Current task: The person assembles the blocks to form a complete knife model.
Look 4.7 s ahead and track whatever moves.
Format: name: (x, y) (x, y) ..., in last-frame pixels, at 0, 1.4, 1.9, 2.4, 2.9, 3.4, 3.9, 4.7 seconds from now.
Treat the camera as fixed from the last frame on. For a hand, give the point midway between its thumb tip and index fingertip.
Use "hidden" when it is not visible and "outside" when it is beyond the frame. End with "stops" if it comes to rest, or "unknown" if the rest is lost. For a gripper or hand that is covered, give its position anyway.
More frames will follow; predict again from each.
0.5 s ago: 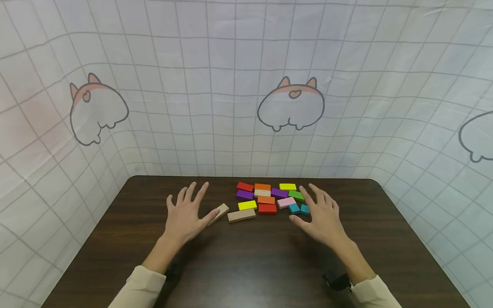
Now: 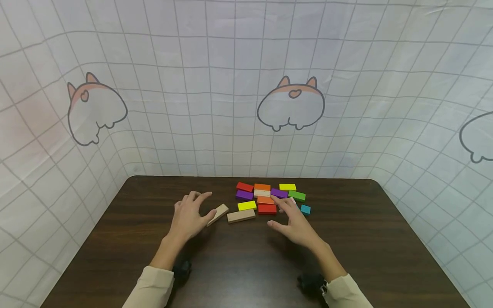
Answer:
long plain wooden block: (216, 214) (209, 217) (205, 220) (206, 221) (208, 221) stops
long plain wooden block: (241, 216) (241, 216) (240, 217) (242, 219) (247, 225) (246, 225) (244, 224) (240, 224)
left hand: (215, 200) (204, 217) (199, 218) (199, 219) (202, 219) stops
right hand: (268, 206) (249, 210) (248, 215) (250, 217) (254, 223) (254, 224) (253, 222) (250, 222)

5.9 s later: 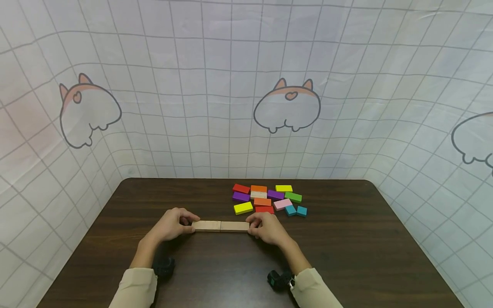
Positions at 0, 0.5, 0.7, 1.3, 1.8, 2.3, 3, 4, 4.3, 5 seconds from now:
red block: (264, 210) (264, 210) (264, 210) (265, 211) (266, 214) (267, 216) (270, 228) (263, 226) stops
right hand: (247, 224) (254, 217) (264, 209) (266, 210) (269, 214) (270, 215) (274, 226) (266, 225) stops

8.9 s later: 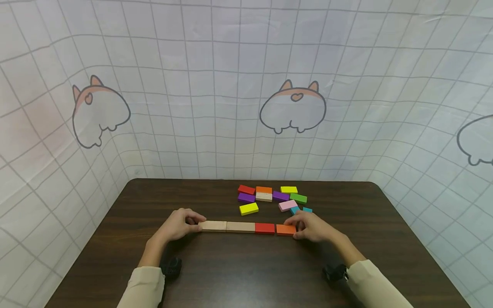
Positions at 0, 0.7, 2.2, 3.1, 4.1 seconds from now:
right hand: (287, 227) (284, 225) (304, 194) (300, 198) (307, 195)

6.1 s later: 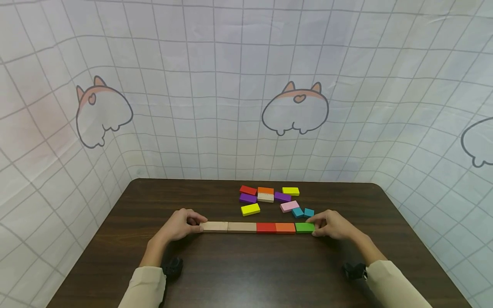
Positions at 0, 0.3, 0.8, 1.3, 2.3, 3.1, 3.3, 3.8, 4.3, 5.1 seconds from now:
yellow block: (250, 209) (250, 209) (250, 209) (250, 209) (250, 209) (250, 209) (250, 209) (250, 211) (250, 212) (260, 229)
right hand: (306, 225) (305, 225) (305, 225) (305, 225) (293, 204) (257, 205) (254, 206) (252, 209) (253, 210) (264, 227)

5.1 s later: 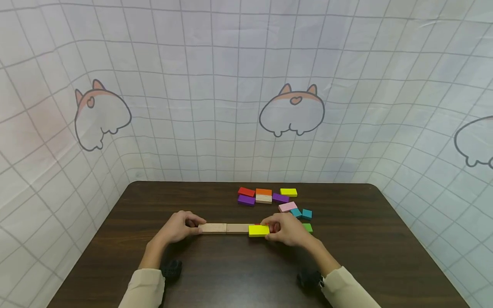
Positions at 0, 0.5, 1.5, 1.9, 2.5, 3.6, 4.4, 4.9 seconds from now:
yellow block: (259, 230) (252, 240) (250, 241) (249, 241) (247, 239) (246, 238) stops
right hand: (262, 228) (256, 236) (254, 239) (254, 239) (251, 236) (251, 234) (283, 199) (292, 197)

